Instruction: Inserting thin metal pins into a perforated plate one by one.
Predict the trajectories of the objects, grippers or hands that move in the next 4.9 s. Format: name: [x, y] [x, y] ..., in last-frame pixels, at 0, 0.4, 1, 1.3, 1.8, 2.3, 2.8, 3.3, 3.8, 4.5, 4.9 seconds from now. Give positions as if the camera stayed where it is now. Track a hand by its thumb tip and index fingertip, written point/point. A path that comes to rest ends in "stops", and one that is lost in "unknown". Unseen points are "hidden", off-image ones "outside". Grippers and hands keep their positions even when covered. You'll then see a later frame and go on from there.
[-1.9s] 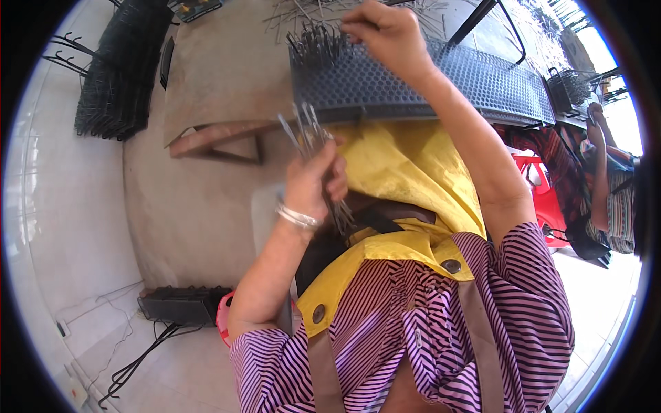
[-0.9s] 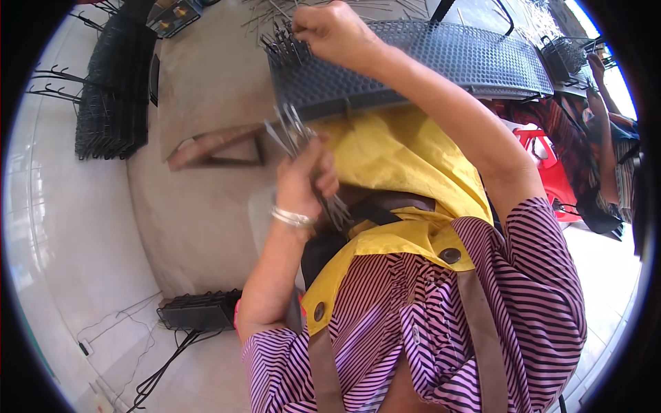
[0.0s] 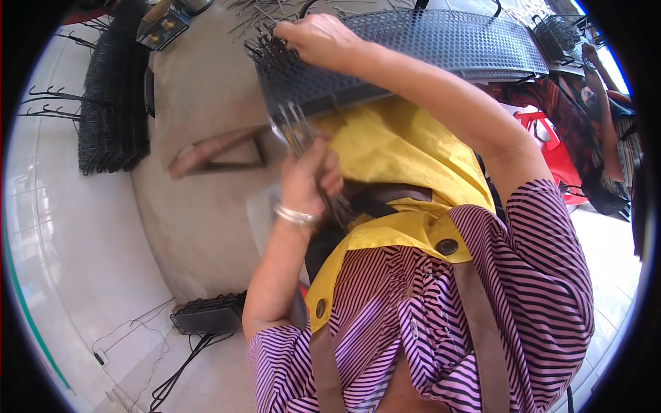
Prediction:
bundle of thin metal pins: [308, 153] [311, 149] [314, 152] [315, 150] [313, 151] [314, 149] [315, 153] [352, 185] [300, 155] [310, 121] [306, 156]
thin metal pin: hidden [316, 128] [331, 47] [302, 24] [264, 24] [260, 15] hidden hidden hidden hidden hidden
left hand: [318, 139]/[327, 138] [325, 144]/[340, 143] [325, 142]/[339, 138] [327, 142]/[339, 140] [326, 141]/[337, 141] [324, 141]/[336, 141] [332, 150]/[345, 147] [374, 183]/[375, 179] [308, 127]/[311, 144] [331, 118]/[326, 111] [329, 153]/[330, 149]
right hand: [289, 48]/[287, 39] [313, 118]/[318, 114] [347, 16]/[347, 13] [315, 11]/[316, 8] [285, 38]/[283, 35] [284, 34]/[281, 32] [275, 94]/[277, 81] [316, 163]/[326, 170] [367, 95]/[355, 115] [346, 102]/[322, 117] [323, 113]/[321, 109]

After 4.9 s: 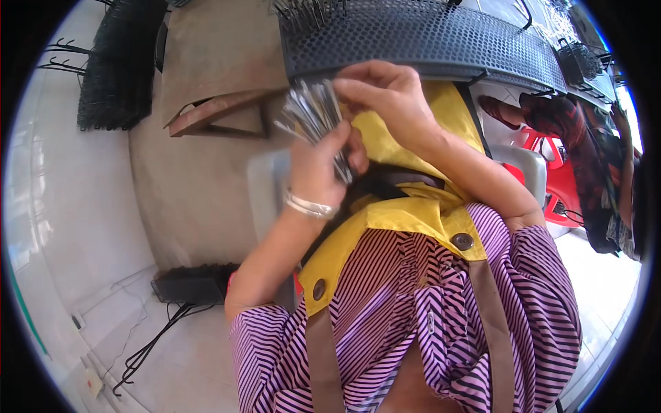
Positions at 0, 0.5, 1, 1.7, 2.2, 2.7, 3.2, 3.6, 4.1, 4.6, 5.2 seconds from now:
bundle of thin metal pins: [320, 124] [328, 135] [329, 144] [302, 132] [296, 129] [294, 128] [296, 129] stops
thin metal pin: [334, 101] [357, 120] [375, 100] outside [277, 11] hidden hidden hidden hidden hidden hidden
thin metal pin: hidden hidden hidden hidden hidden [328, 67] [295, 4] [282, 8] hidden hidden hidden
thin metal pin: hidden hidden hidden hidden hidden hidden hidden hidden [322, 104] [335, 2] [294, 7]
left hand: [345, 124]/[346, 121] [348, 133]/[352, 131] [346, 134]/[351, 133] [320, 124]/[324, 122] [320, 124]/[319, 118] [318, 123]/[317, 113] [321, 125]/[319, 113] [318, 126]/[320, 119] [325, 127]/[324, 114] [319, 125]/[318, 118] [323, 127]/[322, 124]
right hand: [346, 83]/[342, 80] [358, 98]/[361, 94] [383, 58]/[382, 53] [309, 2]/outside [296, 32]/[291, 28] [332, 48]/[333, 42] [311, 2]/outside [299, 16]/[298, 11] [323, 87]/[327, 88] outside [304, 15]/[301, 10]

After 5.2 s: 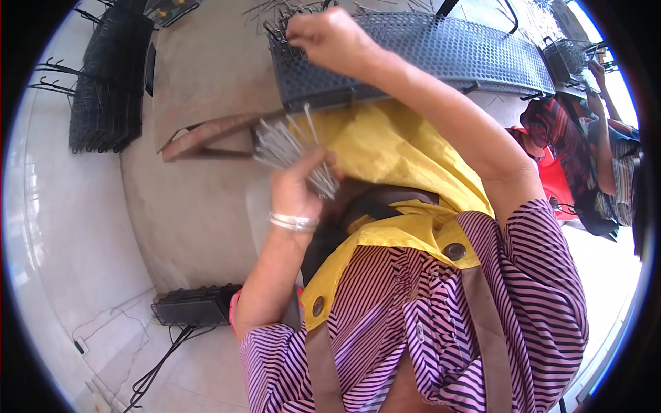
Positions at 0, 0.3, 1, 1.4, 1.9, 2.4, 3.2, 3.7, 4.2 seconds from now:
thin metal pin: hidden hidden [313, 67] [271, 33] hidden hidden hidden hidden hidden
thin metal pin: hidden hidden hidden hidden hidden [320, 45] [272, 18] [261, 18] [267, 20]
left hand: [317, 150]/[316, 147] [317, 149]/[315, 145] [311, 143]/[313, 137] [312, 145]/[312, 136] [312, 147]/[309, 137] [314, 144]/[317, 132] [316, 147]/[315, 140] stops
right hand: [292, 36]/[289, 31] [300, 42]/[296, 36] [318, 35]/[320, 32] [288, 31]/[297, 28] [286, 69]/[291, 57] [326, 20]/[331, 15] [286, 17]/[295, 13] [274, 27]/[268, 17] [282, 44]/[278, 40]

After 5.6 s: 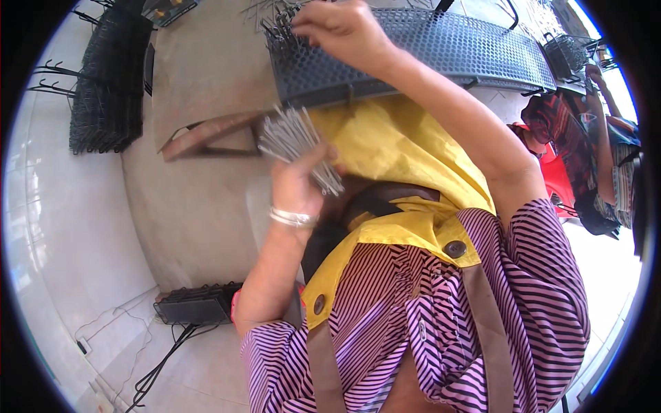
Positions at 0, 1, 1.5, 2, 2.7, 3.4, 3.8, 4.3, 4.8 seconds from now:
thin metal pin: hidden [327, 133] [304, 17] [278, 10] hidden hidden hidden hidden hidden
thin metal pin: hidden hidden hidden hidden [314, 70] [267, 35] [263, 33] hidden hidden
thin metal pin: hidden hidden hidden hidden hidden hidden hidden [319, 48] [278, 23]
left hand: [321, 147]/[315, 134] [324, 143]/[321, 134] [316, 142]/[315, 131] [316, 144]/[312, 134] [310, 138]/[313, 133] [307, 135]/[309, 138] [308, 134]/[311, 134] [309, 135]/[314, 133] [314, 142]/[305, 127]
right hand: [305, 21]/[311, 17] [320, 106]/[320, 106] [326, 3]/[330, 2] [295, 23]/[296, 21] [322, 40]/[319, 40] [277, 51]/[276, 46] [276, 56]/[279, 52] [325, 28]/[326, 29] [298, 18]/[301, 14]

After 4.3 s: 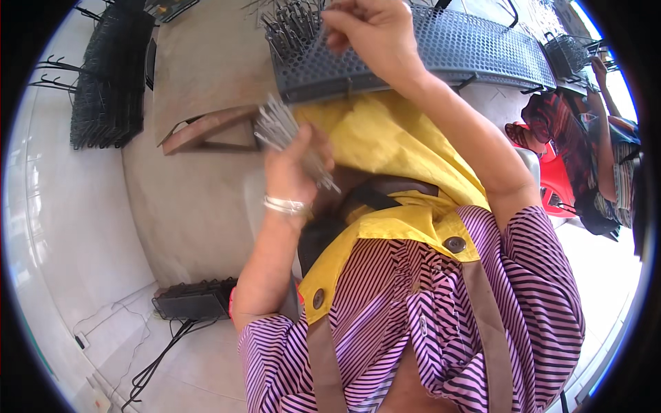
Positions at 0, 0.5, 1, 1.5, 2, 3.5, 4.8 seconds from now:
bundle of thin metal pins: [290, 137] [292, 138] [289, 138] [294, 140] [321, 153] [300, 143] [302, 140]
thin metal pin: [317, 41] [276, 17] hidden hidden hidden hidden hidden
thin metal pin: hidden hidden hidden [326, 75] [292, 14] hidden hidden
thin metal pin: hidden hidden hidden hidden hidden [301, 44] [266, 22]
left hand: [306, 128]/[311, 126] [312, 135]/[302, 121] [309, 131]/[308, 125] [311, 132]/[311, 126] [339, 149]/[338, 138] [314, 136]/[322, 133] [315, 137]/[325, 135]
right hand: [322, 22]/[324, 23] [296, 12]/[299, 9] [292, 76]/[305, 67] [334, 42]/[335, 40] [312, 6]/outside [320, 15]/[323, 13] [283, 52]/[278, 48]

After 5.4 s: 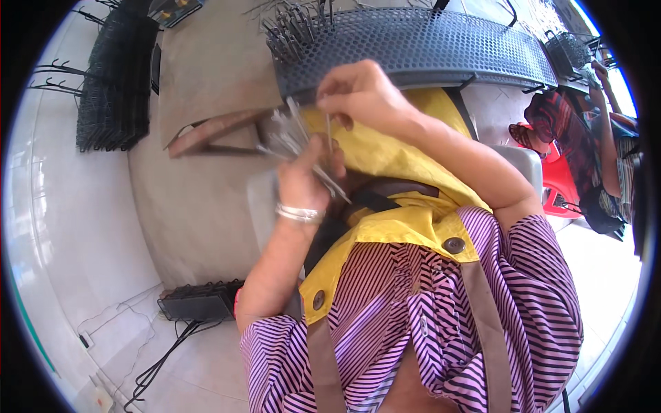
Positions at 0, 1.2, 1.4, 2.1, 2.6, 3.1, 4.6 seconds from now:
bundle of thin metal pins: [302, 150] [311, 147] [318, 146] [312, 153] [344, 188] [348, 118] [353, 127]
thin metal pin: hidden hidden [314, 119] [343, 87] [359, 30] outside hidden
left hand: [314, 138]/[323, 137] [311, 134]/[330, 138] [325, 138]/[339, 139] [324, 140]/[331, 141] [366, 195]/[370, 194] [367, 128]/[373, 135] [367, 132]/[374, 136]
right hand: [320, 101]/[319, 100] [298, 69]/[301, 61] [321, 108]/[323, 108] [357, 47]/[354, 53] outside outside outside

